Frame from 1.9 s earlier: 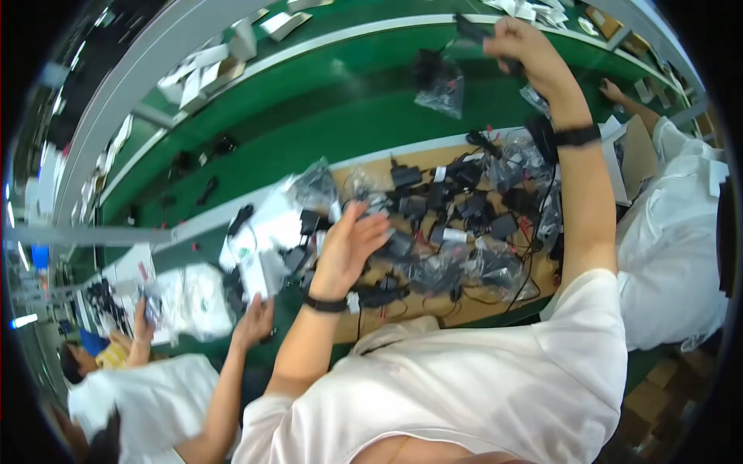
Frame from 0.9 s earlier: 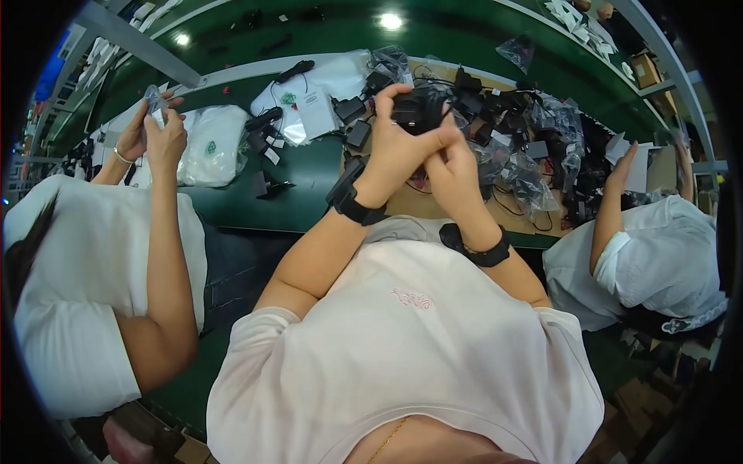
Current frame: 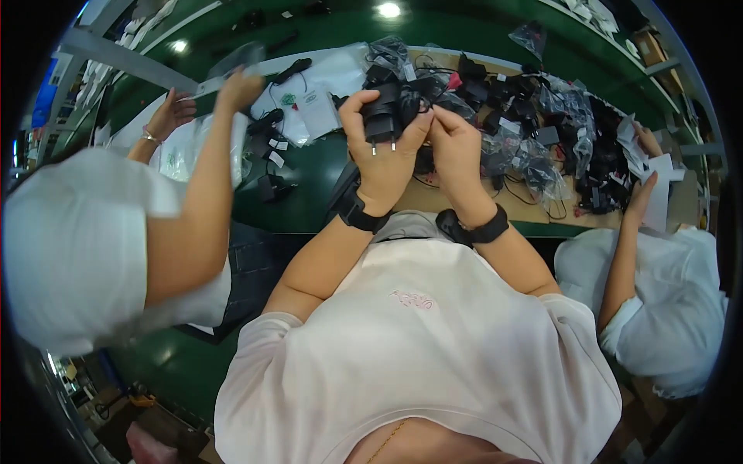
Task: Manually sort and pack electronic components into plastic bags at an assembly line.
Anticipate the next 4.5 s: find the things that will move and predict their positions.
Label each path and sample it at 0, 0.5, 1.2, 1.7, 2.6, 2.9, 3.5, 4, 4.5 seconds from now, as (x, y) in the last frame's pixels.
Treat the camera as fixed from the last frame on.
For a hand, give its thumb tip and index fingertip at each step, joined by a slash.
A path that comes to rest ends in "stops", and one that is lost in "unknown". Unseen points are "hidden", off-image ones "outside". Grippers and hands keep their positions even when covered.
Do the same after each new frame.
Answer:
black power adapter with cable: (384, 113) (420, 115) (482, 125) (487, 132) (492, 133) (482, 129) (486, 131) (471, 129) (453, 114)
stack of white leaflets: (317, 113) (317, 113) (314, 111) (286, 125) hidden hidden hidden (293, 152) (293, 152)
clear plastic bag: hidden hidden hidden hidden hidden hidden hidden (355, 99) (426, 157)
left hand: (424, 115)/(375, 96) (428, 127)/(404, 109) (323, 119)/(296, 121) (286, 128)/(283, 129) (306, 101)/(298, 110) (271, 108)/(273, 107) (272, 105)/(270, 103) (343, 103)/(339, 99) (414, 127)/(411, 121)
right hand: (428, 118)/(417, 109) (426, 140)/(438, 105) (492, 129)/(485, 120) (497, 134)/(495, 127) (503, 136)/(500, 129) (492, 133)/(490, 123) (493, 134)/(490, 126) (482, 127)/(469, 117) (471, 119)/(453, 110)

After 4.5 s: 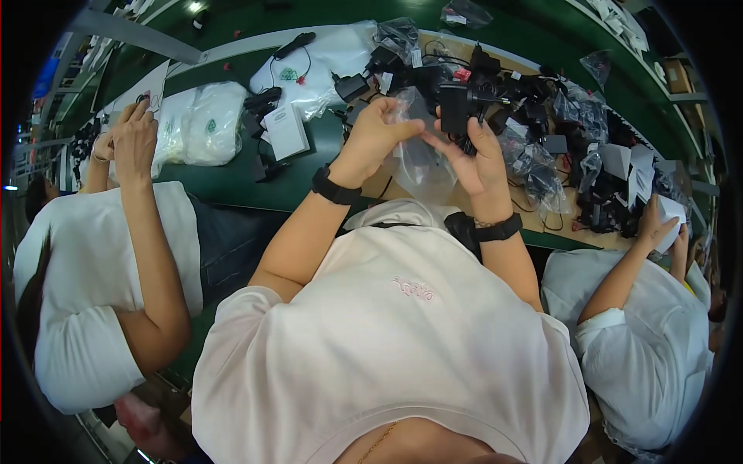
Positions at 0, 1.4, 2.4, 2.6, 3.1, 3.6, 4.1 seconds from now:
black power adapter with cable: (455, 109) (481, 106) (428, 171) (445, 154) (454, 141) (432, 119) (466, 119)
clear plastic bag: (420, 151) (435, 124) (435, 121) (419, 105) (430, 96) (413, 103) (462, 115)
left hand: (411, 118)/(410, 111) (423, 126)/(408, 129) (459, 127)/(447, 123) (451, 145)/(445, 137) (436, 138)/(437, 131) (457, 143)/(457, 133) (440, 96)/(437, 84)
right hand: (473, 117)/(455, 104) (484, 129)/(493, 108) (453, 179)/(444, 171) (472, 148)/(460, 144) (491, 132)/(476, 129) (474, 122)/(479, 109) (477, 121)/(495, 84)

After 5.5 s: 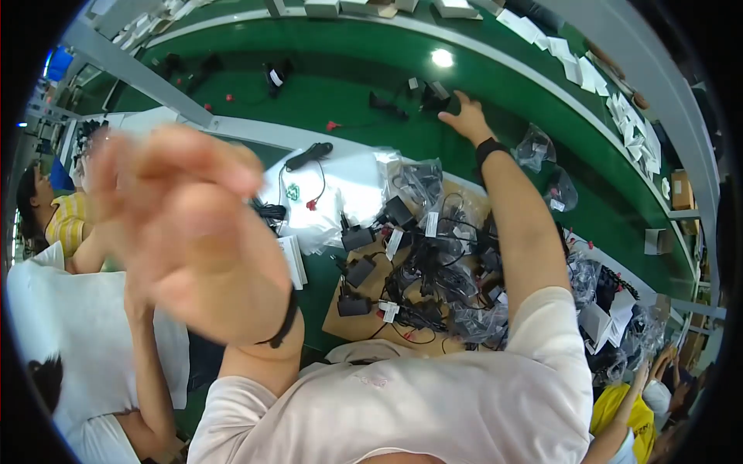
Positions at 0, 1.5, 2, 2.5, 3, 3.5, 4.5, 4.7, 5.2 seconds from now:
black power adapter with tagged cable: (435, 96) (351, 287) (405, 326) (367, 299) (393, 312) (407, 322) (478, 315) (477, 314) (454, 290)
clear plastic bag: hidden hidden hidden hidden hidden hidden hidden (319, 223) (400, 296)
left hand: (195, 267)/(158, 161) (366, 391)/(363, 322) (399, 368)/(424, 312) (390, 333)/(383, 287) (409, 362)/(414, 313) (422, 368)/(419, 317) (312, 221)/(308, 218) (311, 216)/(294, 218) (406, 312)/(382, 309)
right hand: (435, 109)/(452, 85) (459, 362)/(460, 337) (428, 352)/(430, 320) (439, 368)/(441, 359) (439, 337)/(439, 317) (432, 348)/(431, 325) (488, 340)/(472, 320) (487, 339)/(472, 321) (480, 319)/(439, 295)

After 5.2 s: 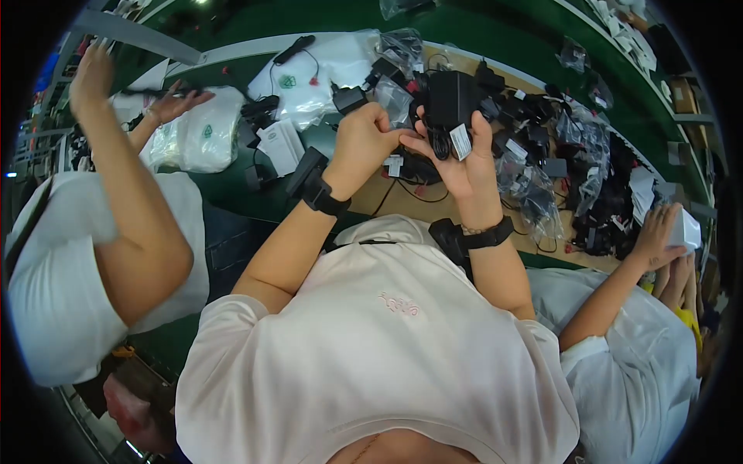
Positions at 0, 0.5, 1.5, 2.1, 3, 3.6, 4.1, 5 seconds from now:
black power adapter with tagged cable: (450, 101) (455, 115) (426, 170) (446, 152) (433, 114) (505, 53) (542, 43) (573, 59)
clear plastic bag: (395, 107) (398, 126) (433, 128) (434, 123) (435, 108) (510, 45) (543, 41) (573, 59)
left hand: (407, 135)/(381, 134) (412, 155)/(397, 142) (429, 122)/(430, 123) (417, 155)/(421, 149) (443, 161)/(442, 160) (418, 57)/(413, 44) (342, 80)/(340, 77) (349, 131)/(346, 124)
right hand: (481, 110)/(434, 99) (484, 123)/(440, 115) (437, 193)/(437, 162) (461, 147)/(453, 155) (461, 131)/(449, 108) (519, 33)/(529, 45) (535, 57)/(537, 59) (525, 58)/(523, 58)

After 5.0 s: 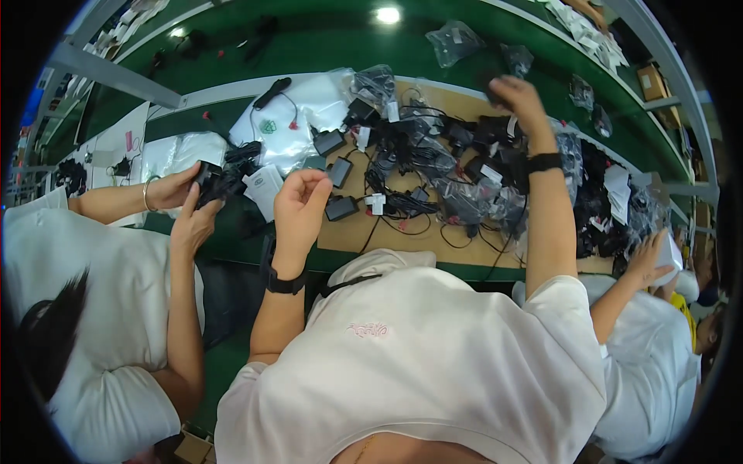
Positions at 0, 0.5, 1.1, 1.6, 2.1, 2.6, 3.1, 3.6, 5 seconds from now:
black power adapter with tagged cable: (497, 92) (457, 36) (381, 127) (418, 157) (384, 157) (392, 177) (436, 177) (456, 173) (432, 153)
clear plastic bag: hidden hidden hidden hidden hidden hidden hidden (288, 126) (389, 171)
left hand: (331, 181)/(328, 173) (470, 22)/(477, 22) (359, 91)/(402, 98) (431, 135)/(436, 133) (371, 134)/(397, 132) (392, 163)/(391, 158) (314, 153)/(303, 144) (272, 146)/(271, 141) (379, 181)/(365, 183)
right hand: (489, 84)/(487, 83) (481, 124)/(484, 90) (517, 121)/(508, 112) (435, 167)/(442, 139) (447, 172)/(413, 178) (394, 192)/(397, 158) (429, 187)/(437, 160) (451, 178)/(457, 160) (441, 157)/(420, 147)

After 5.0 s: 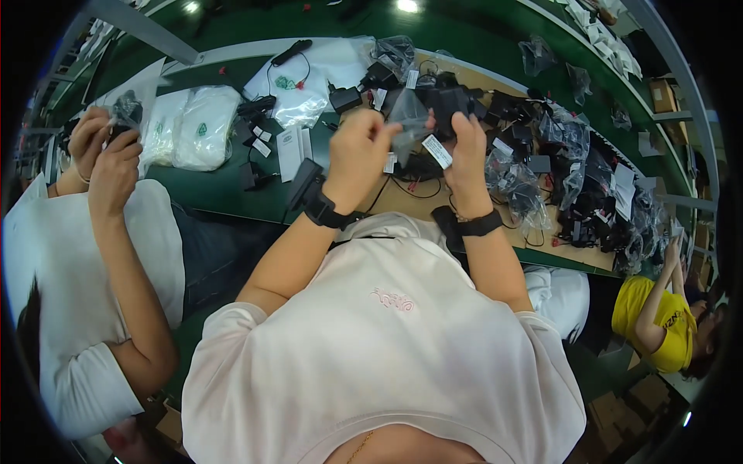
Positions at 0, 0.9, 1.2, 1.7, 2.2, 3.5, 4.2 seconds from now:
black power adapter with tagged cable: (450, 110) (411, 150) (432, 137) (438, 115) (421, 117) (428, 112) (508, 31)
clear plastic bag: (407, 122) (400, 104) (403, 93) (427, 92) (420, 112) (432, 109) (510, 29)
left hand: (396, 130)/(382, 131) (415, 124)/(413, 118) (411, 143)/(409, 139) (423, 138)/(424, 134) (412, 104)/(412, 105) (406, 79)/(406, 84) (310, 90)/(313, 92)
right hand: (460, 113)/(439, 104) (408, 170)/(422, 119) (437, 131)/(430, 126) (453, 109)/(435, 111) (425, 124)/(424, 132) (471, 90)/(470, 68) (515, 41)/(517, 39)

